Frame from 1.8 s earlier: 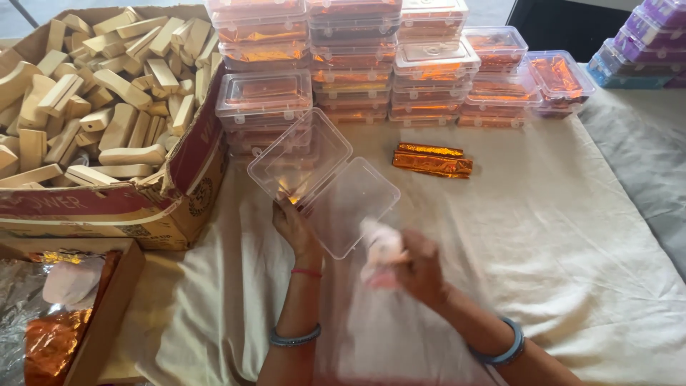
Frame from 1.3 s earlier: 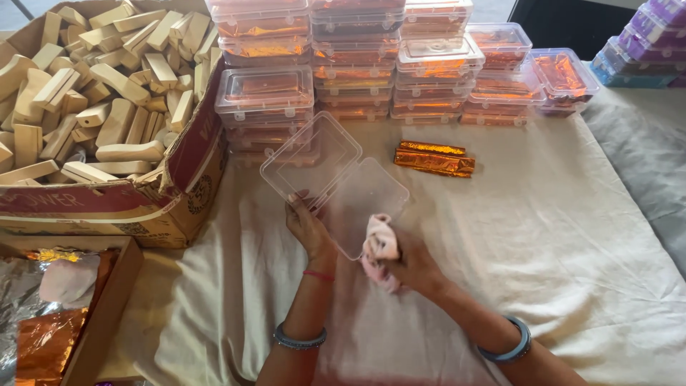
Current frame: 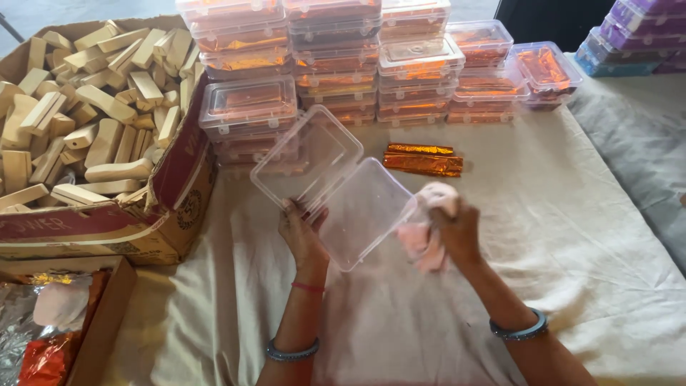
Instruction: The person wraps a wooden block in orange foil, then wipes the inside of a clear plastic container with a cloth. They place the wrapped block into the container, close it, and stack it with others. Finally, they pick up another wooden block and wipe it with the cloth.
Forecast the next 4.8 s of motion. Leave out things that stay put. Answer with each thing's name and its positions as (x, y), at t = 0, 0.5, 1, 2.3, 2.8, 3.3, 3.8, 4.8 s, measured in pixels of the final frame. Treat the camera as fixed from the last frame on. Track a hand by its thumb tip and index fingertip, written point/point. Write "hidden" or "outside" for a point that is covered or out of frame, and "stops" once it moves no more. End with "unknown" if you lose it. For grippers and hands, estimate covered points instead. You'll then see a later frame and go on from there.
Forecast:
clear plastic hinged container: (333, 189) (389, 214) (405, 229) (368, 193) (361, 190) (364, 191) (391, 215) (400, 217)
pale pink cloth: (429, 223) (419, 221) (406, 237) (424, 217) (401, 226) (393, 250) (481, 196) (450, 186)
left hand: (282, 203)/(298, 199) (349, 202)/(357, 207) (368, 205)/(368, 189) (342, 210)/(327, 195) (331, 210)/(329, 197) (330, 210)/(326, 193) (360, 235)/(365, 198) (390, 262)/(364, 195)
right hand: (424, 214)/(426, 216) (443, 199)/(424, 194) (433, 206)/(416, 198) (418, 220)/(418, 211) (403, 236)/(399, 214) (391, 254)/(394, 240) (489, 188)/(488, 173) (470, 203)/(454, 176)

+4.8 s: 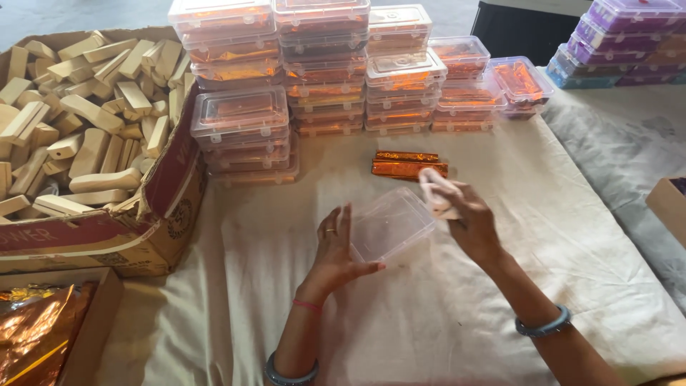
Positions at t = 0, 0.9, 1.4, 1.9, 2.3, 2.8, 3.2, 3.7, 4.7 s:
pale pink cloth: (437, 193) (363, 247) (406, 203) (372, 228) (412, 234) (468, 213) (447, 222) (442, 222) (456, 236)
left hand: (381, 269)/(355, 203) (368, 268)/(327, 200) (373, 269)/(330, 200) (372, 269)/(329, 200) (372, 268)/(332, 199) (377, 276)/(347, 202) (377, 270)/(354, 208) (379, 258)/(349, 211) (350, 238)/(334, 186)
right hand: (457, 208)/(441, 183) (371, 256)/(351, 242) (420, 215)/(398, 197) (364, 247)/(345, 232) (423, 245)/(397, 234) (471, 213)/(468, 203) (458, 232)/(440, 211) (419, 236)/(433, 211) (418, 240)/(430, 227)

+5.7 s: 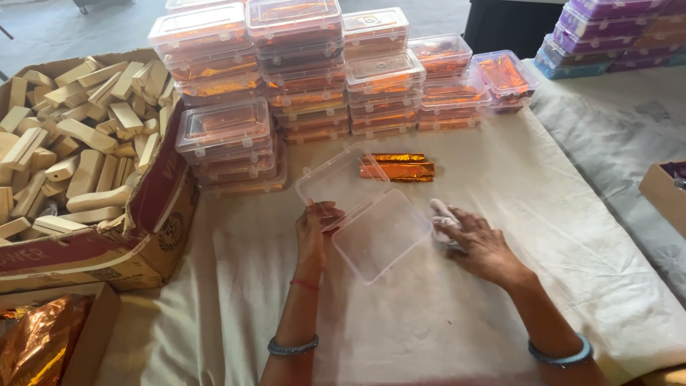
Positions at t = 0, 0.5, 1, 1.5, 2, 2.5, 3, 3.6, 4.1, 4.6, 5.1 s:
clear plastic hinged container: (363, 212) (366, 238) (366, 244) (362, 237) (363, 238) (365, 239) (368, 243) (363, 239) (359, 232) (359, 234) (349, 214)
pale pink cloth: (444, 220) (397, 199) (325, 209) (384, 210) (373, 193) (321, 216) (374, 234) (382, 225) (519, 211) (543, 231) (543, 231)
left hand: (309, 199)/(331, 204) (311, 203)/(331, 198) (313, 204)/(335, 205) (312, 203)/(333, 207) (311, 204)/(332, 207) (311, 206)/(332, 210) (314, 204)/(336, 215) (313, 203)/(335, 213) (300, 202)/(324, 208) (301, 203)/(322, 202) (313, 216)/(307, 203)
right hand: (447, 260)/(436, 223) (410, 212)/(405, 184) (336, 219)/(321, 195) (391, 221)/(381, 211) (380, 207)/(374, 183) (336, 223)/(326, 195) (380, 237)/(367, 225) (395, 228)/(387, 212) (516, 221)/(517, 195) (398, 238)/(403, 228) (400, 180)/(404, 181)

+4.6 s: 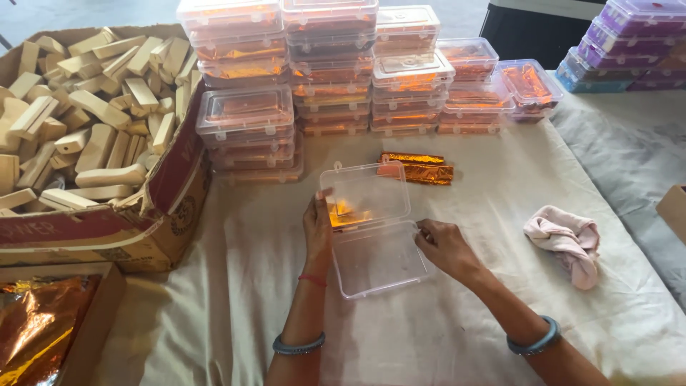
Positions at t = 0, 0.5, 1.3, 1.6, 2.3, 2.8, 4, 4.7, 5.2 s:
clear plastic hinged container: (373, 228) (364, 207) (363, 206) (362, 207) (360, 205) (356, 206) (364, 208) stops
orange foil-wrapped block: (416, 173) (406, 169) (410, 171) (446, 191) (353, 224) (359, 218) (372, 222) stops
orange foil-wrapped block: (414, 159) (414, 159) (414, 159) (414, 159) (414, 159) (414, 159) (404, 158) (411, 168) (387, 224)
left hand: (317, 193)/(337, 193) (328, 207)/(321, 193) (327, 206)/(323, 193) (327, 206)/(323, 194) (314, 194)/(322, 194) (341, 223)/(339, 212) (334, 216)/(326, 204) (325, 213)/(326, 195) (326, 208)/(326, 196)
right hand: (413, 235)/(418, 226) (418, 177)/(421, 178) (422, 179)/(421, 166) (458, 194)/(457, 177) (374, 228)/(364, 214) (378, 218)/(372, 205) (423, 158)/(420, 145) (427, 179)/(429, 169) (420, 223)/(410, 209)

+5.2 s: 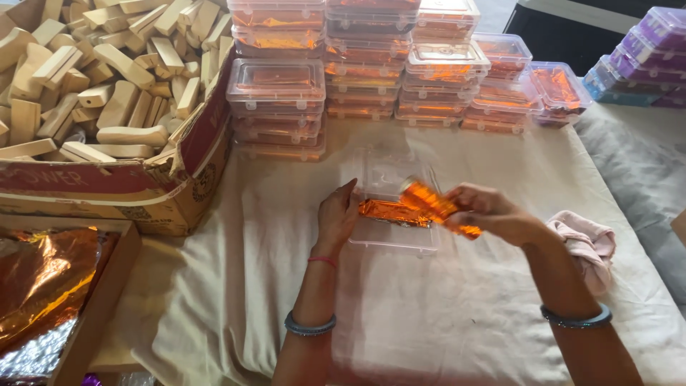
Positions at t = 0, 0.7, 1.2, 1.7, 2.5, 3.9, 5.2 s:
clear plastic hinged container: (393, 200) (396, 199) (400, 202) (400, 201) (427, 223) (425, 225) (403, 205)
orange foil-wrapped block: (393, 212) (393, 212) (393, 212) (393, 212) (393, 212) (422, 217) (400, 193)
orange foil-wrapped block: (439, 209) (397, 229) (412, 235) (450, 229) (450, 229) (458, 228) (461, 211)
left hand: (355, 192)/(354, 180) (383, 222)/(376, 212) (378, 233)/(372, 223) (360, 205)/(357, 195) (369, 196)/(369, 190) (387, 221)/(379, 199) (363, 207)/(356, 184)
right hand: (454, 215)/(444, 201) (407, 242)/(403, 225) (434, 243)/(428, 234) (451, 208)/(451, 191) (487, 195)/(470, 202) (457, 219)/(458, 198) (435, 228)/(447, 195)

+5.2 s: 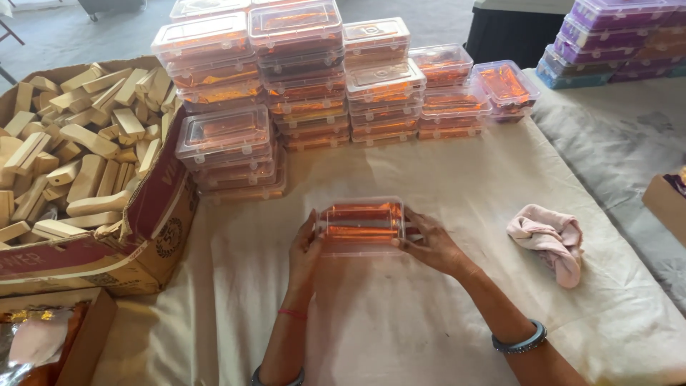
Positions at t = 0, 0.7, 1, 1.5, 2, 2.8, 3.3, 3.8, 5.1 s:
clear plastic hinged container: (362, 225) (360, 225) (360, 223) (362, 215) (280, 165) (211, 126) (208, 118) (216, 116) (213, 116)
orange foil-wrapped block: (362, 213) (358, 215) (358, 213) (362, 206) (279, 156) (211, 119) (209, 110) (216, 109) (214, 109)
orange foil-wrapped block: (361, 233) (335, 242) (336, 240) (338, 231) (260, 186) (209, 135) (208, 125) stops
left hand: (325, 233)/(317, 212) (323, 230)/(327, 221) (322, 226)/(324, 218) (332, 230)/(336, 229) (243, 194)/(248, 190) (179, 134)/(180, 141) (199, 140)/(161, 131) (261, 146)/(248, 114) (272, 141)/(244, 120)
right hand: (394, 243)/(402, 208) (395, 234)/(400, 208) (396, 231)/(402, 208) (398, 225)/(405, 208) (399, 222)/(406, 206) (390, 238)/(396, 217) stops

